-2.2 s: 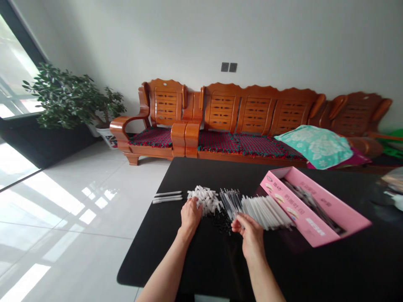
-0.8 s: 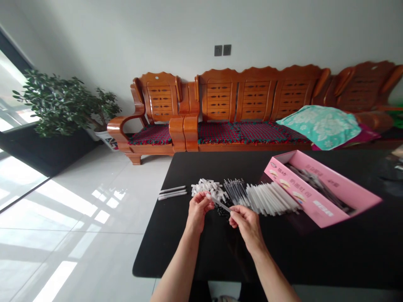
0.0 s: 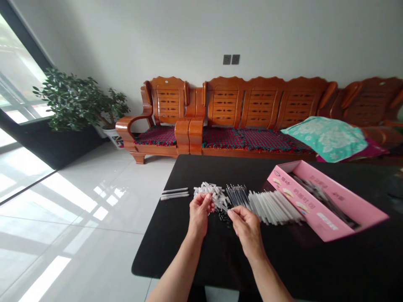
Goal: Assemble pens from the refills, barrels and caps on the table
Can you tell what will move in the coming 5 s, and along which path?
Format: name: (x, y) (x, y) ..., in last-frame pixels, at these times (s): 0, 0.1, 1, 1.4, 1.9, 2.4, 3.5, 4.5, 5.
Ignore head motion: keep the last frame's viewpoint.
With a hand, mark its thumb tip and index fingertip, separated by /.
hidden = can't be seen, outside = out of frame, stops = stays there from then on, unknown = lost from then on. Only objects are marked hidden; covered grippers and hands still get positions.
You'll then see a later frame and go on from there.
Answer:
translucent white pen: (220, 205) (217, 206) (160, 203) (175, 199) stops
translucent white pen barrel: hidden hidden hidden hidden hidden (254, 211) (260, 210) (258, 209) (252, 197)
thin pen refill: hidden hidden hidden hidden hidden hidden hidden (234, 200) (227, 211)
left hand: (213, 195)/(213, 198) (207, 195)/(208, 198) (161, 200)/(159, 199) (178, 200)/(177, 194) (178, 200)/(177, 194) (177, 200)/(177, 194) (235, 198)/(229, 195) (233, 193)/(231, 196) (231, 204)/(228, 209)

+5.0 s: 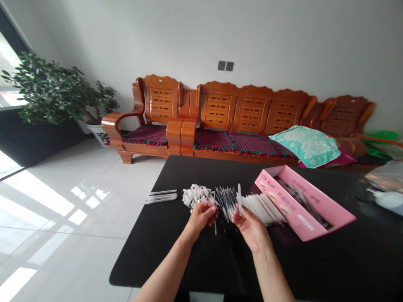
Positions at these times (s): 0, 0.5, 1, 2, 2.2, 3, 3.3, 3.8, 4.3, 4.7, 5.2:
translucent white pen barrel: (239, 200) (235, 199) (231, 201) (236, 207) (236, 208) (232, 200) (231, 198) (229, 199) (228, 202) stops
thin pen refill: (215, 214) (215, 222) (215, 222) hidden hidden hidden hidden hidden hidden hidden hidden
small black pen tip: hidden hidden hidden hidden (208, 220) (208, 209) (211, 208) (213, 209) (213, 210) hidden hidden
left hand: (219, 207)/(216, 211) (215, 223)/(217, 227) (217, 222)/(217, 226) (203, 217)/(205, 216) (209, 225)/(209, 223) (208, 210)/(208, 208) (211, 209)/(209, 206) (213, 210)/(210, 208) (215, 211)/(212, 209) (212, 205)/(211, 217) (212, 207)/(212, 217)
right hand: (241, 209)/(238, 206) (230, 204)/(231, 204) (225, 207)/(225, 208) (237, 211)/(236, 201) (237, 213)/(238, 199) (228, 208)/(228, 205) (222, 202)/(225, 202) (220, 204)/(223, 204) stops

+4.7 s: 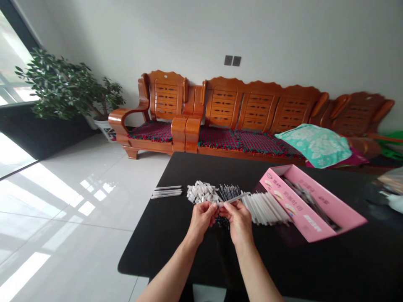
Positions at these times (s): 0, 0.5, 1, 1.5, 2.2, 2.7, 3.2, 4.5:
translucent white pen barrel: (233, 200) (233, 200) (232, 200) (232, 201) (232, 202) (232, 204) (240, 212) (217, 214)
white pen cap: hidden hidden hidden hidden hidden hidden (195, 201) (204, 198)
left hand: (217, 202)/(216, 214) (218, 204)/(217, 214) (220, 206)/(217, 214) (221, 208)/(216, 210) (217, 205)/(217, 216) (221, 212)/(215, 219) (201, 202)/(200, 202) (208, 196)/(207, 195)
right hand: (225, 202)/(227, 203) (225, 202)/(227, 203) (225, 203)/(226, 204) (225, 204)/(226, 205) (224, 205)/(226, 206) (224, 208)/(226, 209) (238, 214)/(238, 219) (222, 223)/(220, 227)

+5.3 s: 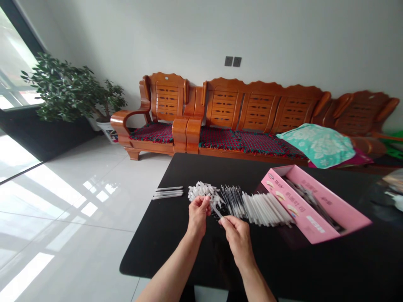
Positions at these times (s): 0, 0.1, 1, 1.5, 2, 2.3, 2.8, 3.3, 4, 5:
translucent white pen barrel: (217, 212) (216, 211) (155, 202) (167, 198) stops
translucent white pen barrel: hidden hidden hidden hidden hidden (247, 204) (247, 205) (250, 213) (252, 214) (253, 195)
thin pen refill: hidden hidden hidden hidden hidden hidden hidden hidden (228, 202) (227, 213)
left hand: (210, 196)/(209, 202) (210, 196)/(208, 203) (153, 197)/(152, 198) (171, 198)/(172, 194) (175, 196)/(177, 192) (182, 202)/(185, 199) (181, 202)/(184, 199) (216, 201)/(217, 203) (224, 199)/(223, 201) (221, 221)/(219, 223)

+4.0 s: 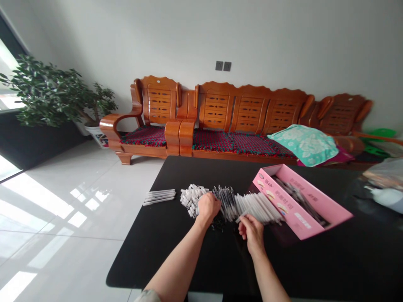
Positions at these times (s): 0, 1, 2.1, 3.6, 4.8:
translucent white pen barrel: (243, 215) (243, 195) (227, 207) stops
thin pen refill: (220, 204) (218, 215) hidden hidden hidden
left hand: (216, 201)/(215, 203) (212, 223)/(211, 225) (212, 214)/(210, 212) (211, 227)/(212, 225) (212, 213)/(211, 215)
right hand: (241, 215)/(242, 223) (235, 198)/(235, 202) (222, 211)/(221, 215) (229, 213)/(228, 211) (222, 212)/(224, 210)

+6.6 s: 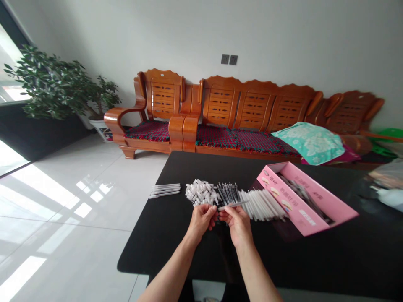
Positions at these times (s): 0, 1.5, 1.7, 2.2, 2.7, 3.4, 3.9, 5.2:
translucent white pen barrel: (233, 206) (231, 206) (232, 207) (237, 207) (221, 208) (211, 213) (210, 212) (147, 199)
white pen cap: hidden hidden hidden (188, 191) (194, 193) (199, 196) (201, 198) hidden
left hand: (218, 205)/(217, 216) (219, 210)/(215, 215) (220, 214)/(217, 217) (189, 192)/(190, 189) (196, 194)/(193, 190) (202, 198)/(198, 192) (201, 194)/(200, 196) (146, 193)/(142, 195)
right hand: (225, 206)/(228, 207) (224, 208)/(227, 208) (225, 209)/(227, 209) (232, 211)/(233, 213) (223, 213)/(221, 215) (216, 220)/(215, 224) (215, 220)/(214, 224) (222, 216)/(220, 221)

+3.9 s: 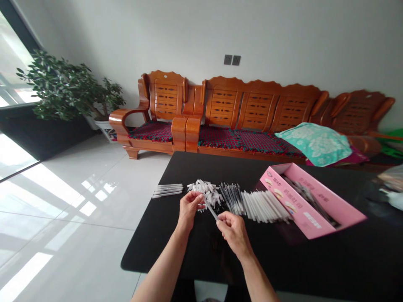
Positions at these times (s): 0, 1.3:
translucent white pen barrel: (213, 212) (150, 199)
left hand: (204, 195)/(202, 196) (149, 192)/(146, 194)
right hand: (218, 220)/(217, 224) (225, 216)/(223, 221)

